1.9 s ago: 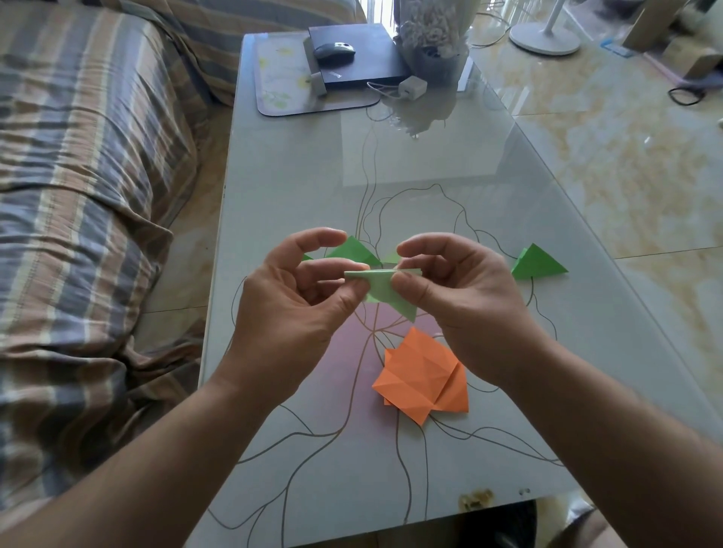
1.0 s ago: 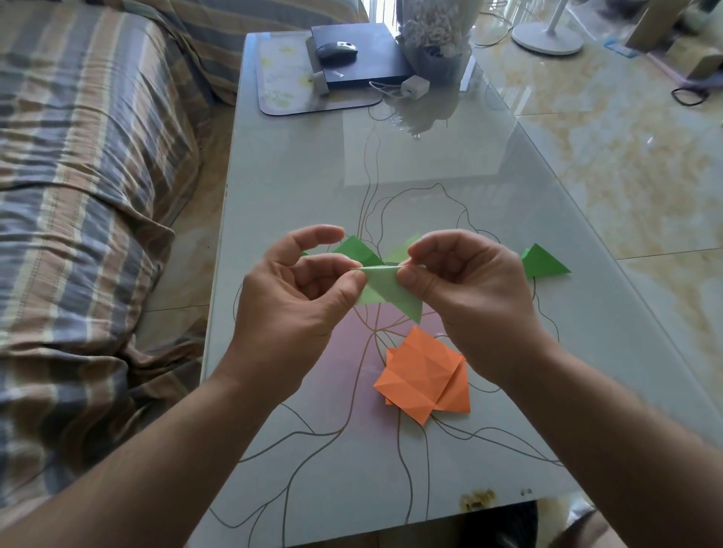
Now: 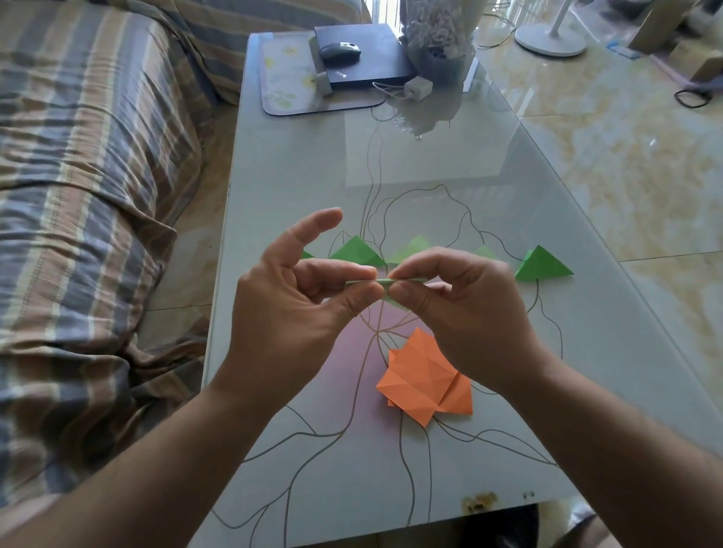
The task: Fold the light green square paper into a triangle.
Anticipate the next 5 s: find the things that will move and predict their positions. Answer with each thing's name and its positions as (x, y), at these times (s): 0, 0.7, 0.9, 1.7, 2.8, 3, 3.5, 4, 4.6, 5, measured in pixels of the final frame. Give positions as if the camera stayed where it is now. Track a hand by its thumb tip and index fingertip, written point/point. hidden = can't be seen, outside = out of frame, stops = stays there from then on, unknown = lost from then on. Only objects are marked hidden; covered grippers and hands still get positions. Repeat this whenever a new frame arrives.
light green origami paper: (386, 287) (387, 301) (388, 309) (380, 302) (384, 308) (385, 306) (390, 299) (390, 299) (387, 296) (382, 295)
left hand: (384, 286)/(339, 205) (383, 292)/(348, 213) (381, 295)/(356, 223) (361, 282)/(335, 224) (373, 287)/(335, 221) (367, 286)/(337, 224) (364, 281)/(336, 228) (358, 280)/(334, 224) (350, 276)/(329, 229) (347, 273)/(328, 230)
right hand: (389, 285)/(393, 277) (392, 287)/(390, 292) (393, 292)/(392, 299) (393, 281)/(392, 290) (386, 290)/(387, 294) (393, 287)/(394, 293) (400, 283)/(401, 291) (406, 278)/(403, 286) (406, 275)/(405, 280) (401, 273)/(401, 282)

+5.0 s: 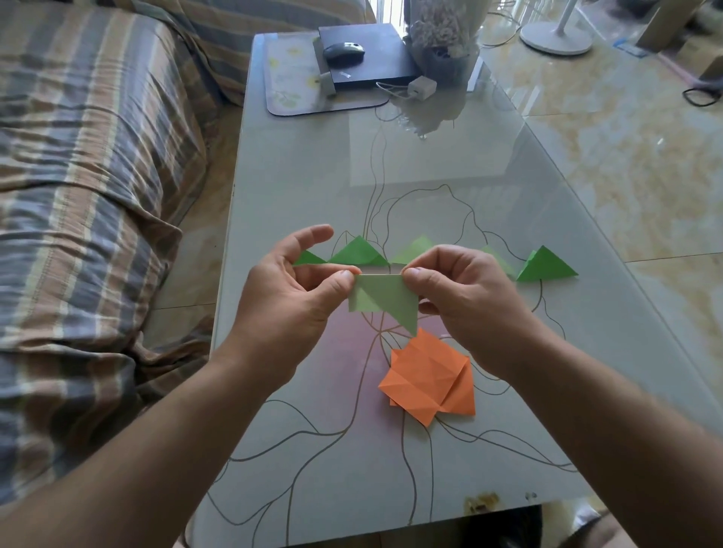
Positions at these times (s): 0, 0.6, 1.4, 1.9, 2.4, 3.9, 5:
light green origami paper: (384, 295) (380, 295) (381, 290) (367, 266) (381, 265) (372, 268) (378, 259)
left hand: (349, 273)/(331, 230) (349, 269)/(334, 236) (355, 271)/(382, 290) (356, 275)/(354, 257) (369, 277)/(379, 263) (357, 275)/(359, 251) (368, 277)/(381, 266)
right hand: (403, 273)/(403, 282) (411, 282)/(409, 290) (411, 275)/(412, 279) (395, 276)/(392, 245) (381, 280)/(384, 261) (391, 283)/(404, 258) (399, 276)/(398, 278)

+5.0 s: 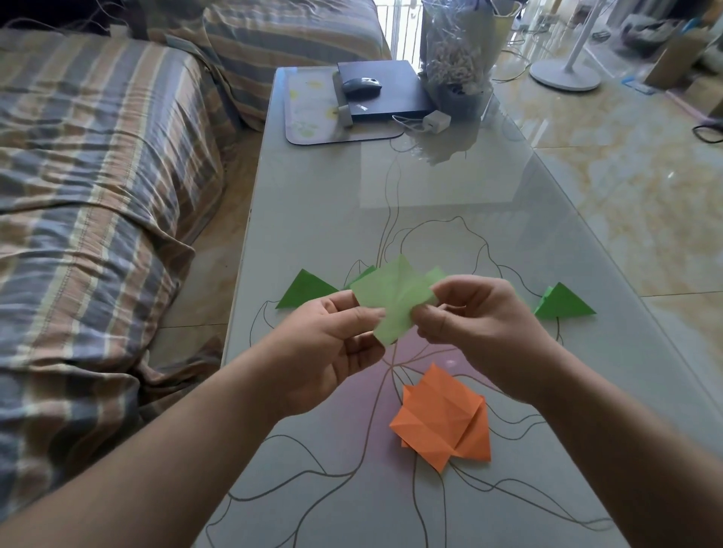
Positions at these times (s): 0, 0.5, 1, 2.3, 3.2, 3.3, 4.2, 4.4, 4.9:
light green origami paper: (395, 297) (398, 299) (397, 297) (401, 295) (388, 290) (388, 291) (401, 286) (406, 280) (379, 329)
left hand: (385, 316)/(398, 303) (379, 293)/(399, 303) (398, 332)/(401, 315) (394, 329)/(395, 318) (382, 320)/(374, 295) (381, 319)/(373, 294) (390, 318)/(370, 288) (384, 310)/(364, 277) (357, 308)/(366, 284)
right hand: (418, 316)/(416, 318) (413, 310)/(424, 291) (415, 310)/(420, 277) (403, 326)/(415, 272) (420, 312)/(432, 266) (421, 314)/(431, 265) (408, 318)/(426, 267) (414, 314)/(430, 264) (405, 312)/(396, 274)

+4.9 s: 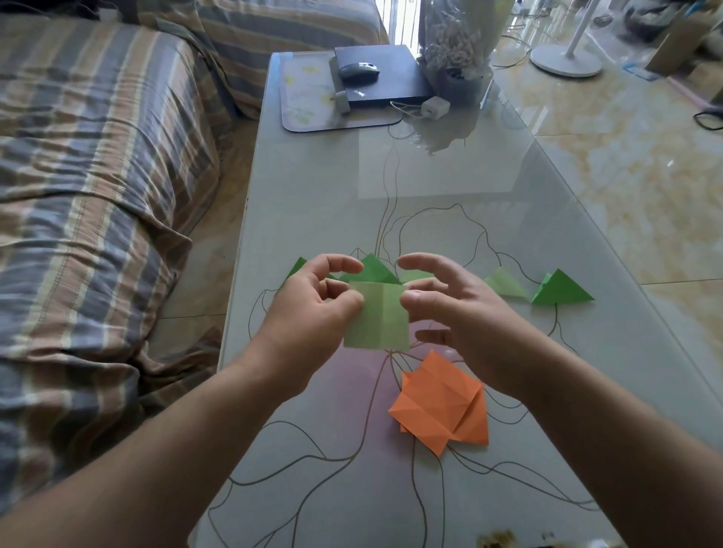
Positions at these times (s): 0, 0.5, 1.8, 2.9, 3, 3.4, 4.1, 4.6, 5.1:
light green origami paper: (377, 315) (371, 329) (377, 339) (374, 324) (375, 324) (380, 328) stops
left hand: (356, 295)/(364, 270) (377, 298)/(365, 260) (379, 301)/(392, 303) (380, 302)/(377, 278) (379, 301)/(377, 283) (384, 300)/(385, 289) (383, 306)/(384, 296) stops
right hand: (403, 297)/(395, 260) (392, 344)/(380, 296) (386, 327)/(404, 317) (398, 310)/(404, 301) (399, 307)/(406, 301) (403, 300)/(408, 296) (395, 320)/(398, 303) (401, 309)/(400, 301) (399, 315)/(395, 295)

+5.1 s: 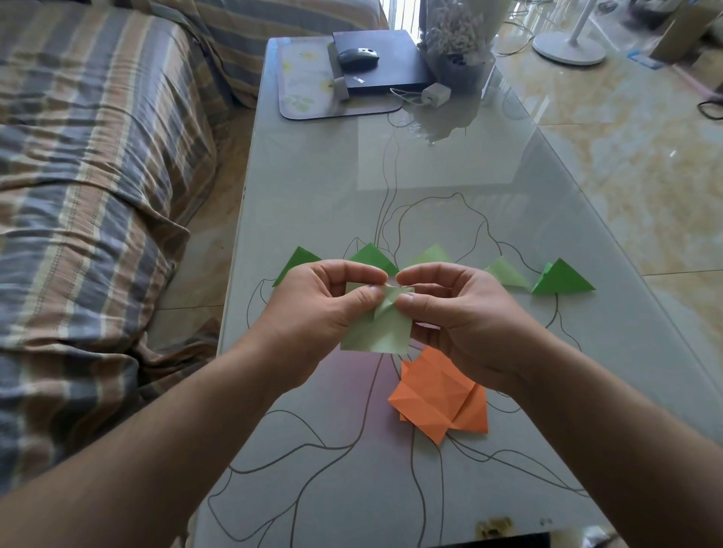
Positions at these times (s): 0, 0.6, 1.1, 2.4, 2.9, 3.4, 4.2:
light green origami paper: (378, 320) (380, 320) (381, 321) (381, 323) (382, 317) (389, 318) (375, 301)
left hand: (378, 291)/(381, 283) (381, 292)/(382, 284) (387, 298)/(380, 274) (390, 303)/(377, 265) (391, 314)/(376, 262) (385, 319)/(375, 269) (373, 305)/(361, 258)
right hand: (399, 303)/(395, 284) (404, 294)/(403, 281) (406, 295)/(400, 280) (395, 308)/(396, 279) (398, 307)/(401, 269) (394, 317)/(395, 266) (408, 298)/(423, 243)

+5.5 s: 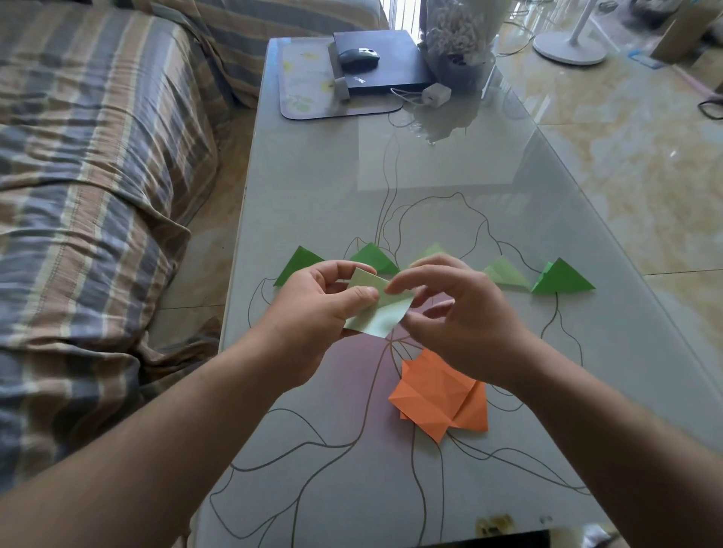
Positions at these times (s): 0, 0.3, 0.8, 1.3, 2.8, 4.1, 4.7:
light green origami paper: (377, 304) (375, 291) (384, 290) (386, 286) (379, 287) (397, 296) (388, 313)
left hand: (372, 294)/(372, 278) (371, 292)/(377, 279) (382, 276)/(393, 280) (385, 295)/(382, 254) (384, 285)/(374, 253) (386, 295)/(380, 275) (382, 275)/(386, 277)
right hand: (402, 316)/(387, 295) (391, 313)/(397, 305) (400, 290)/(413, 277) (408, 286)/(414, 283) (400, 293)/(406, 308) (399, 288)/(401, 296) (389, 299)/(392, 303)

